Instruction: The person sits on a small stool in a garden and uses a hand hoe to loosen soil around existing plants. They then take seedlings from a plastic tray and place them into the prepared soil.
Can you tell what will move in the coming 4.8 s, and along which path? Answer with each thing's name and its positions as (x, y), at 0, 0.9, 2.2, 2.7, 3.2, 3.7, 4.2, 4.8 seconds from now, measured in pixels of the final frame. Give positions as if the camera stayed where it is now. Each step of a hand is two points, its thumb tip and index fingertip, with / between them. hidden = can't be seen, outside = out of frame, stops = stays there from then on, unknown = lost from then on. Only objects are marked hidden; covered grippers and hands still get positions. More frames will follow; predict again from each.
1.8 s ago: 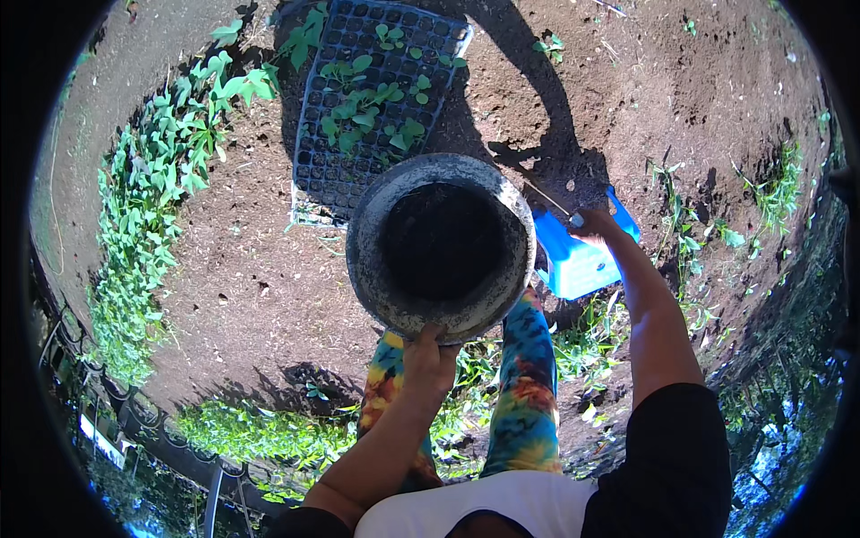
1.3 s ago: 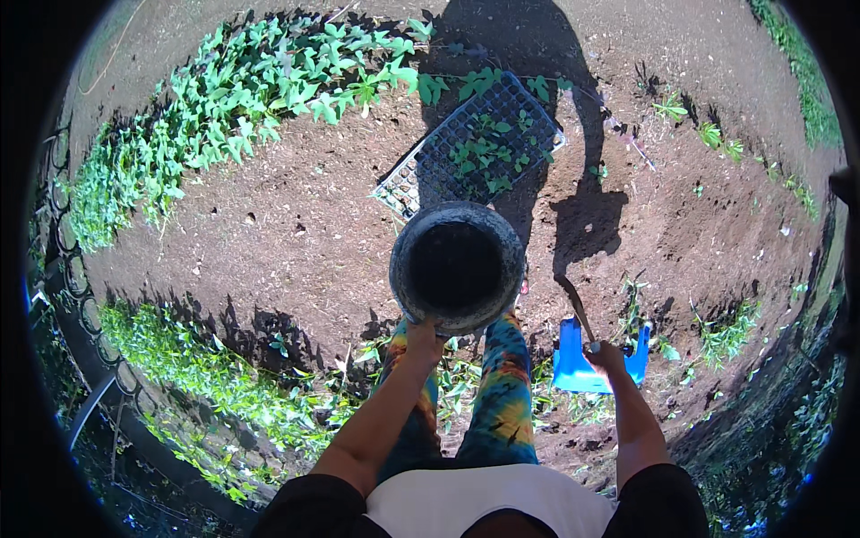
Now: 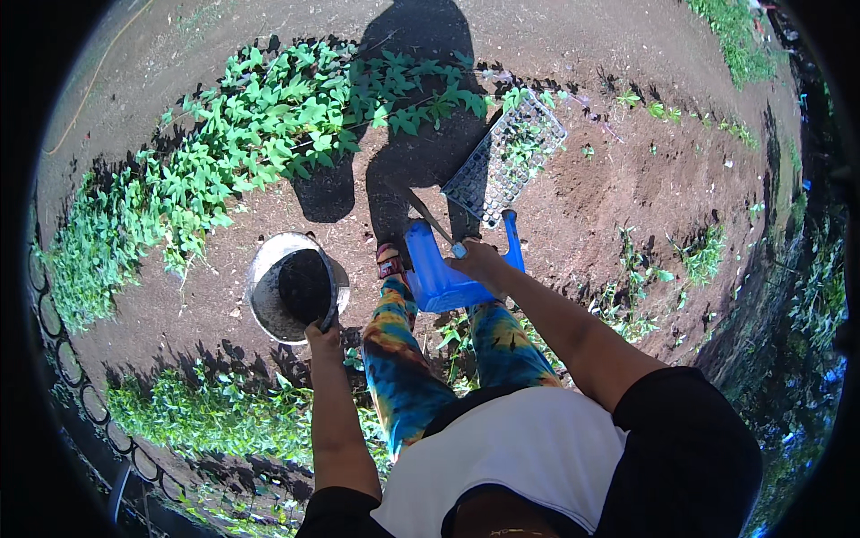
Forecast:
dirty gray bucket: (297, 286) (309, 278) (312, 264) stops
small blue plastic stool: (457, 272) (430, 293) (462, 259) stops
wooden-handled digging blade: (443, 233) (418, 252) (434, 199) (438, 192) (440, 200) (476, 202) (483, 192) (467, 160)
plastic seedling tray: (505, 157) (505, 157) (505, 157) (502, 169) (535, 200) (537, 179) stops
left hand: (323, 319)/(327, 314) (322, 286)/(311, 283) (446, 198)/(449, 197) (448, 197)/(451, 196) (450, 202)/(452, 201) (467, 189)/(472, 192) (478, 187)/(486, 192) (468, 161)/(476, 158)
right hand: (447, 261)/(461, 259) (419, 275)/(436, 275) (501, 204)/(514, 204) (518, 208)/(521, 207) (573, 232)/(572, 225) (501, 212)/(506, 195) (496, 206)/(493, 188) (480, 158)/(480, 154)

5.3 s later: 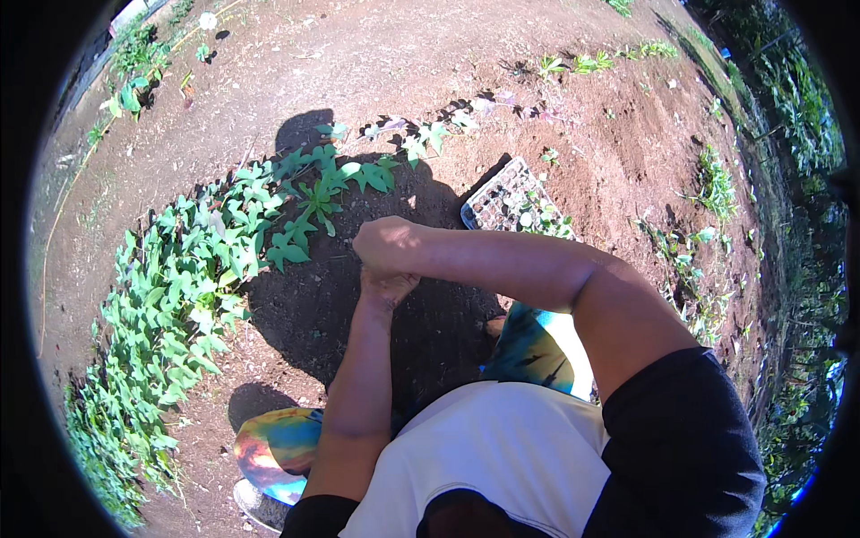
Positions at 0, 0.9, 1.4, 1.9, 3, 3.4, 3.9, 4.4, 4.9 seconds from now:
wooden-handled digging blade: hidden hidden hidden hidden (436, 217) (452, 222) (456, 183) (441, 188) (447, 173)
left hand: (381, 247)/(395, 239) (408, 82)/(404, 66) (299, 62)/(294, 52) (263, 62)/(255, 54) (372, 240)/(374, 227) (409, 287)/(390, 252) (412, 289)/(385, 250) (422, 283)/(392, 240) (416, 295)/(391, 251)
right hand: (383, 259)/(386, 250) (405, 250)/(399, 242) (423, 260)/(416, 245) (413, 257)/(407, 241) (444, 200)/(454, 184) (470, 207)/(468, 186) (460, 141)/(462, 141) (436, 159)/(439, 157) (448, 140)/(455, 138)

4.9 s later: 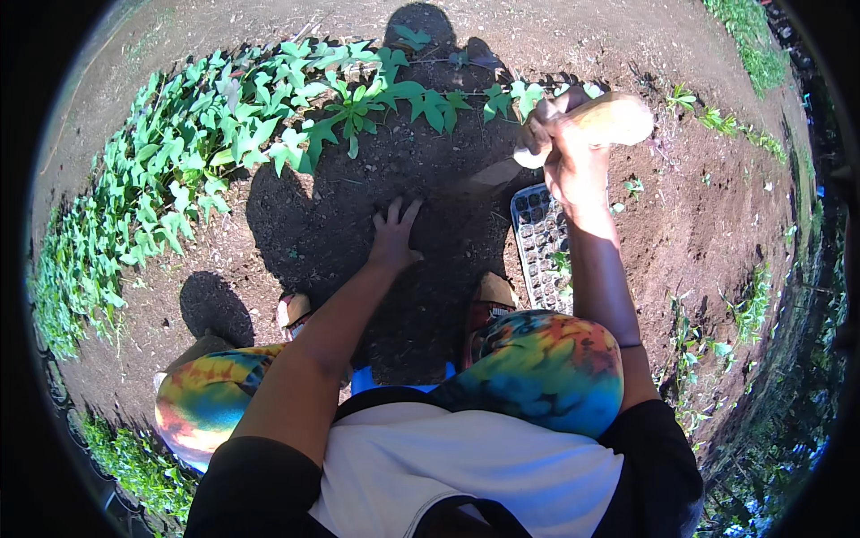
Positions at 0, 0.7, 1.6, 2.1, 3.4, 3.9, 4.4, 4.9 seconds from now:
wooden-handled digging blade: (524, 157) (493, 162) (439, 135) (457, 133) (489, 174) (490, 163) (467, 238) (485, 239)
left hand: (419, 259)/(416, 200) (421, 262)/(405, 201) (417, 260)/(389, 211) (397, 259)/(378, 213) (424, 266)/(398, 213) (428, 265)/(412, 210) (419, 287)/(417, 238) (399, 246)/(405, 227)
right hand: (548, 116)/(558, 119) (498, 124)/(499, 128) (426, 97)/(424, 103) (441, 94)/(463, 98) (500, 116)/(506, 123) (489, 127)/(494, 131) (435, 249)/(452, 243) (475, 235)/(492, 233)

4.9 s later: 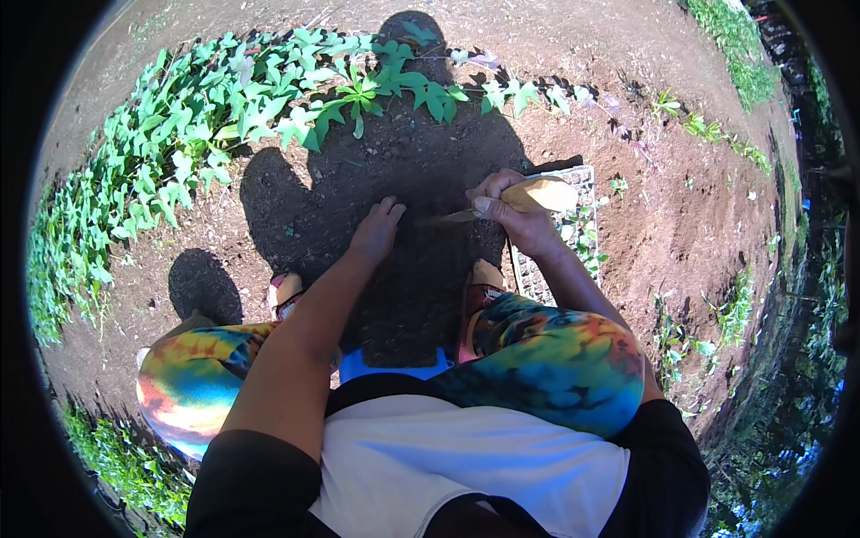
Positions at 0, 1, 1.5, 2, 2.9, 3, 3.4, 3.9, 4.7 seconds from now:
wooden-handled digging blade: (484, 211) (524, 136) (469, 147) (419, 157) (388, 145) (382, 143) (380, 153) (325, 166) (330, 73)
left hand: (393, 231)/(399, 213) (390, 224)/(383, 214) (367, 247)/(361, 228) (368, 243)/(360, 230) (369, 244)/(360, 229) (369, 244)/(361, 229) (376, 240)/(368, 226) (343, 214)/(344, 210) (323, 214)/(325, 210)
right hand: (474, 207)/(490, 206) (508, 96)/(528, 111) (465, 115)/(471, 118) (390, 140)/(405, 134) (360, 145)/(368, 131) (356, 137)/(366, 118) (357, 111)/(386, 88) (305, 130)/(323, 116) (273, 31)/(298, 31)

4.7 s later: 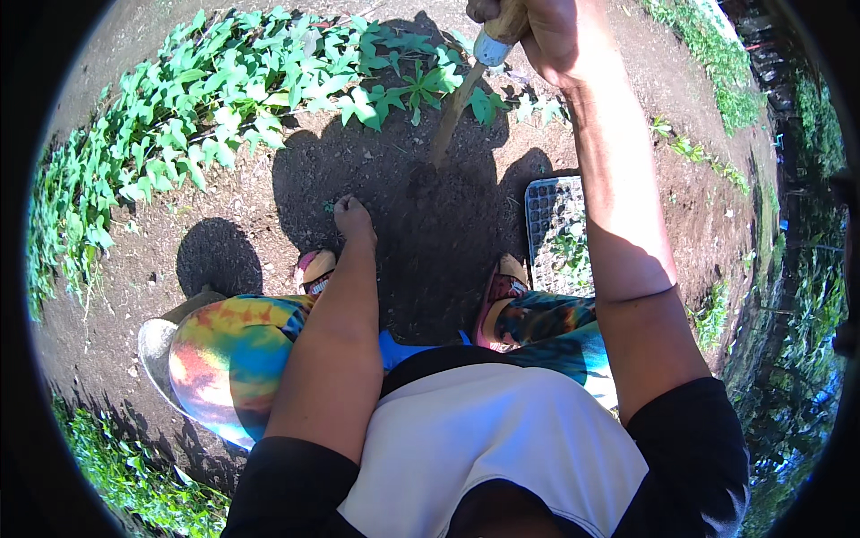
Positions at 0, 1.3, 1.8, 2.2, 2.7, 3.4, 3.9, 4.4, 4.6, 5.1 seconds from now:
wooden-handled digging blade: (484, 61) (521, 181) (538, 197) (610, 161) (539, 211) (592, 146) (522, 172) (516, 177) (508, 198) (592, 143)
left hand: (353, 198)/(353, 195) (388, 197)/(385, 186) (416, 204)/(412, 190) (420, 196)/(412, 184) (414, 201)/(403, 184) (414, 173)/(410, 170) (441, 175)/(428, 180) (443, 198)/(433, 205) (434, 218)/(427, 220) (413, 236)/(419, 225)
right hand: (448, 10)/(459, 18) (531, 135)/(547, 122) (563, 188)/(558, 186) (664, 109)/(655, 101) (573, 197)/(572, 196) (611, 106)/(614, 106) (540, 144)/(537, 148) (524, 142)/(523, 146) (502, 169)/(504, 169) (602, 81)/(596, 87)

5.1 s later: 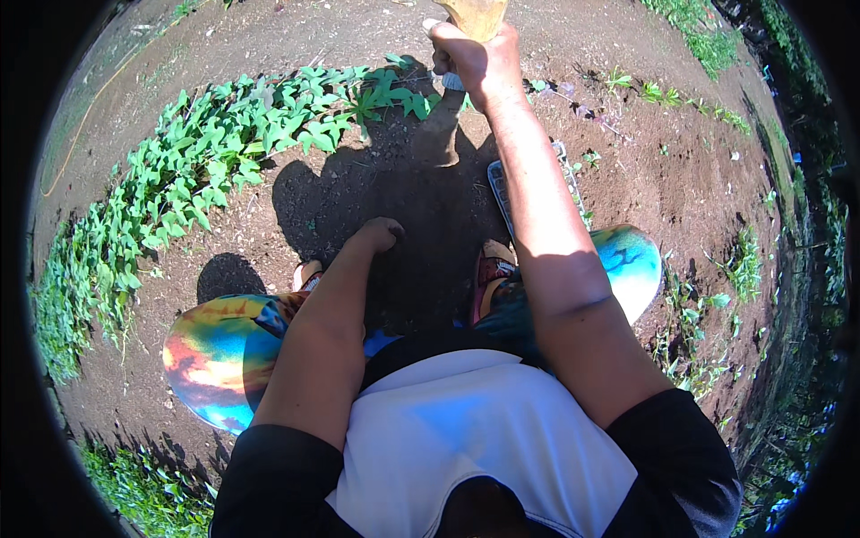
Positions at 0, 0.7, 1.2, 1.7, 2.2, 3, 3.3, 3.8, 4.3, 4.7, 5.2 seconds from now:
wooden-handled digging blade: (453, 86) (455, 125) (455, 170) (470, 197) (462, 195) (443, 223) (457, 225) (422, 230) (448, 197) (441, 234) (441, 220)
left hand: (394, 240)/(399, 230) (406, 221)/(402, 210) (401, 217)/(397, 217) (374, 180)/(372, 185) (332, 104)/(328, 112) (352, 186)/(356, 185) (356, 184)/(360, 182) (339, 191)/(343, 188) (344, 192)/(350, 189) stops
right hand: (428, 34)/(436, 42) (462, 96)/(467, 94) (477, 170)/(475, 160) (487, 206)/(488, 199) (486, 214)/(476, 194) (459, 235)/(466, 228) (470, 234)/(475, 230) (435, 248)/(444, 243) (467, 206)/(470, 198) (454, 242)/(456, 241) (463, 237)/(465, 232)

